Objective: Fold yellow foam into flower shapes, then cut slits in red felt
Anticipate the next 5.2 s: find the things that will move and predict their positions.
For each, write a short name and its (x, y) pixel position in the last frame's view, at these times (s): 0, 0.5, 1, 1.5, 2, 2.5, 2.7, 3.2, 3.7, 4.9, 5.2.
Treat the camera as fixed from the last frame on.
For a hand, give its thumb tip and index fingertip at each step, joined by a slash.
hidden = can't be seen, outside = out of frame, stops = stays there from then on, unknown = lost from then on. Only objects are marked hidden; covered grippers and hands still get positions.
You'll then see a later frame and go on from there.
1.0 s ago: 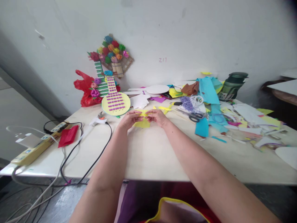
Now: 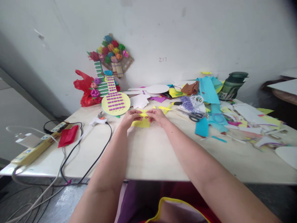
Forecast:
left hand: (141, 115)/(141, 113) (141, 116)/(142, 114) (137, 112)/(138, 109) (145, 112)/(142, 115) (144, 111)/(143, 115) (141, 108)/(142, 111) (137, 106)/(138, 109) (144, 110)/(139, 115) stops
right hand: (146, 114)/(146, 113) (144, 116)/(146, 118) (144, 114)/(148, 117) (144, 114)/(146, 117) (145, 114)/(146, 117) (144, 114)/(145, 116) (145, 113)/(146, 116) (146, 111)/(145, 115) (143, 114)/(145, 118) stops

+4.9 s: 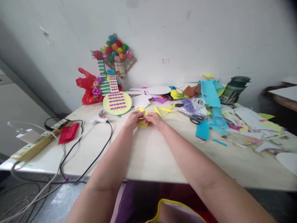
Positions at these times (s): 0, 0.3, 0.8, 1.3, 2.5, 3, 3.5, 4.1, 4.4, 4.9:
yellow sheet folded into a narrow petal: (145, 113) (144, 113) (144, 113) (145, 113) (145, 118) (146, 120) (148, 118) (146, 119) (146, 119) (149, 117)
right hand: (143, 115)/(145, 118) (143, 115)/(144, 119) (144, 114)/(144, 118) (144, 115)/(144, 118) (149, 112)/(148, 114) (149, 111)/(151, 113) (150, 111)/(154, 119) (148, 114)/(148, 115) (148, 113)/(148, 114) (151, 112)/(150, 113)

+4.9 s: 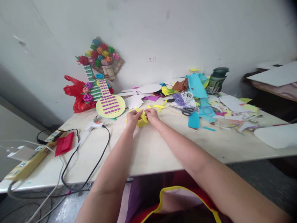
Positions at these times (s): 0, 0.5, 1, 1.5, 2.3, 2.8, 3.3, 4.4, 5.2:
yellow sheet folded into a narrow petal: (143, 116) (144, 116) (143, 118) (140, 118) (139, 121) (139, 121) (137, 117) (137, 114) (151, 109)
left hand: (144, 111)/(139, 116) (143, 111)/(141, 116) (142, 111)/(141, 115) (142, 112)/(140, 116) (143, 114)/(143, 116) (144, 113)/(142, 114) (138, 109)/(139, 110) (133, 108)/(133, 111) (134, 118)/(129, 118)
right hand: (145, 111)/(144, 111) (148, 108)/(148, 110) (147, 112)/(146, 113) (143, 112)/(144, 112) (143, 112)/(145, 111) (142, 113)/(143, 111) (140, 112)/(142, 116) (143, 114)/(142, 112) (156, 110)/(155, 108)

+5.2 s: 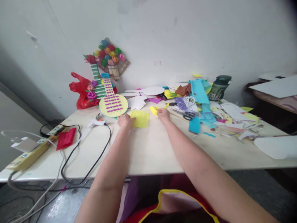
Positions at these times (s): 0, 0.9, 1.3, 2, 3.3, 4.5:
square yellow sheet: (140, 120) (142, 114) (144, 118) (144, 123) stops
left hand: (135, 118)/(130, 118) (137, 111)/(134, 113) (139, 113)/(136, 115) (142, 117)/(139, 119) (141, 117)/(142, 115) (142, 117)/(142, 114)
right hand: (158, 112)/(156, 110) (151, 110)/(150, 114) (151, 111)/(151, 112) (147, 115)/(149, 116) (149, 116)/(147, 113) (148, 113)/(149, 116)

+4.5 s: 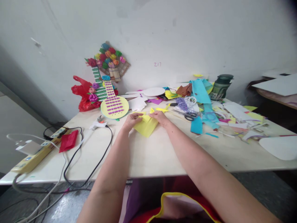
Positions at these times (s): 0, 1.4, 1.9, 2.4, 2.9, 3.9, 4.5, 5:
right hand: (149, 115)/(150, 117) (145, 117)/(146, 114) (143, 123)/(144, 119) (143, 123)/(144, 119) (145, 117)/(146, 118) (147, 116)/(149, 118) stops

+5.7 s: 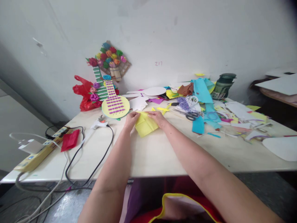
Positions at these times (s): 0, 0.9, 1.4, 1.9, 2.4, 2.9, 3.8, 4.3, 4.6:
left hand: (141, 114)/(139, 117) (142, 114)/(140, 117) (142, 115)/(141, 118) (142, 115)/(139, 118) (141, 115)/(139, 119) (144, 115)/(141, 119) (147, 117)/(142, 121) (144, 116)/(141, 120) (143, 114)/(141, 118)

